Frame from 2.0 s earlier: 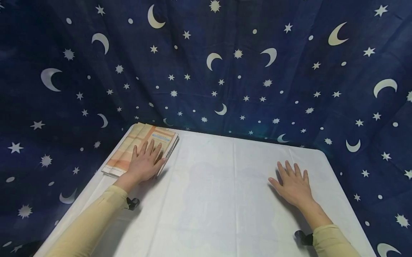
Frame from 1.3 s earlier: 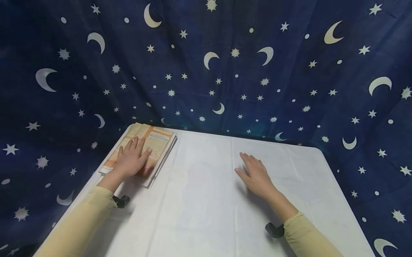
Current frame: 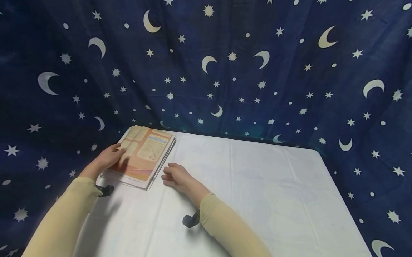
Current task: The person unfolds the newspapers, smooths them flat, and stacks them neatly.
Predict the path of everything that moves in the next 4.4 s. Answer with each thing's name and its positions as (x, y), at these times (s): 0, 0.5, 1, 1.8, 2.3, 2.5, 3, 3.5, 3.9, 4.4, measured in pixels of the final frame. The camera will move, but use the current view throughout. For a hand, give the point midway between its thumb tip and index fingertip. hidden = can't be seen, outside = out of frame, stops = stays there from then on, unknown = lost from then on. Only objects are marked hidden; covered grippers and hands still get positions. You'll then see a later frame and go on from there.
newspaper with orange back page: (140, 155) (142, 155) (146, 156) (155, 147) (181, 151) (192, 151) (225, 160) (242, 167) stops
left hand: (121, 147) (119, 151) (126, 157) unknown
right hand: (166, 168) (162, 170) (162, 169) (170, 164) (198, 158) (211, 158) (245, 166) (262, 174) (265, 176) (266, 176)

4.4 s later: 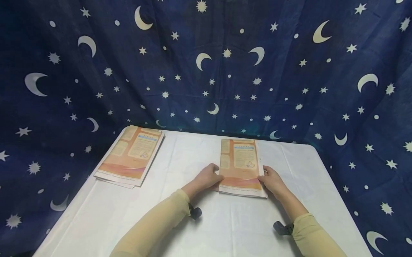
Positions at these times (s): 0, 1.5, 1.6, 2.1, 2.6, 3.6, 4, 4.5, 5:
newspaper with orange back page: (241, 166) (240, 165) (240, 165) (237, 159) (228, 163) (219, 165) stops
right hand: (263, 172) (262, 176) (261, 175) (250, 169) (221, 162) (271, 165) (273, 168) (271, 167) (268, 167)

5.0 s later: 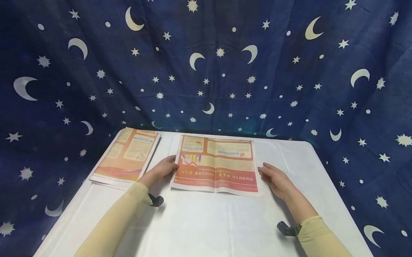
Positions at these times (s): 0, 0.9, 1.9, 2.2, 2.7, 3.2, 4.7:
newspaper with orange back page: (216, 164) (219, 169) (220, 179) (220, 180) (220, 180) (221, 180) (222, 178)
left hand: (178, 160) (180, 166) (179, 175) (179, 175) (177, 174) (183, 167) (185, 156)
right hand: (265, 166) (265, 174) (268, 184) (268, 185) (268, 184) (269, 180) (270, 158)

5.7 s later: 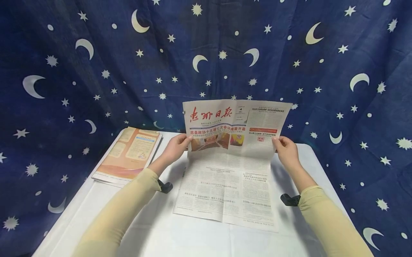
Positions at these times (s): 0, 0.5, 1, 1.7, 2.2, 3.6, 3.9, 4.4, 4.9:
newspaper with orange back page: (228, 163) (226, 162) (226, 161) (232, 173) (237, 181) (240, 185) stops
left hand: (195, 137) (193, 137) (189, 148) (192, 157) (196, 156) (215, 180) unknown
right hand: (276, 138) (268, 152) (266, 154) (271, 159) (277, 167) (282, 169) (284, 173) (283, 175) (278, 174)

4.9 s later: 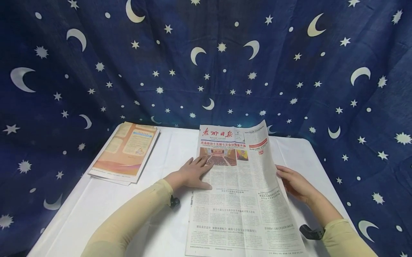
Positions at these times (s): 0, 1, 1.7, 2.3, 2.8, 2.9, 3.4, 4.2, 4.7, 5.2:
newspaper with orange back page: (239, 183) (240, 185) (241, 184) (238, 181) (232, 179) (231, 180) (231, 180) (235, 180) (237, 181) (239, 181)
right hand: (277, 170) (265, 165) (265, 166) (283, 169) (301, 171) (305, 171) (322, 172) (332, 178) (332, 181) (335, 182)

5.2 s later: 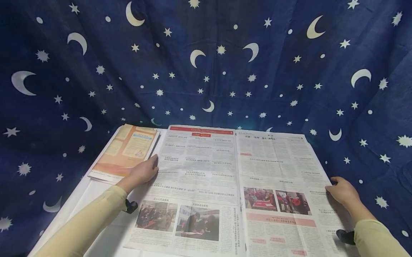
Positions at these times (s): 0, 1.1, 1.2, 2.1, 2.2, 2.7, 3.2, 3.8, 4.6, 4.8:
left hand: (156, 161) (180, 181) unknown
right hand: (336, 185) (283, 189) (283, 191) (274, 172) (266, 167) (211, 161) (175, 165) (150, 171) (148, 175) (148, 176)

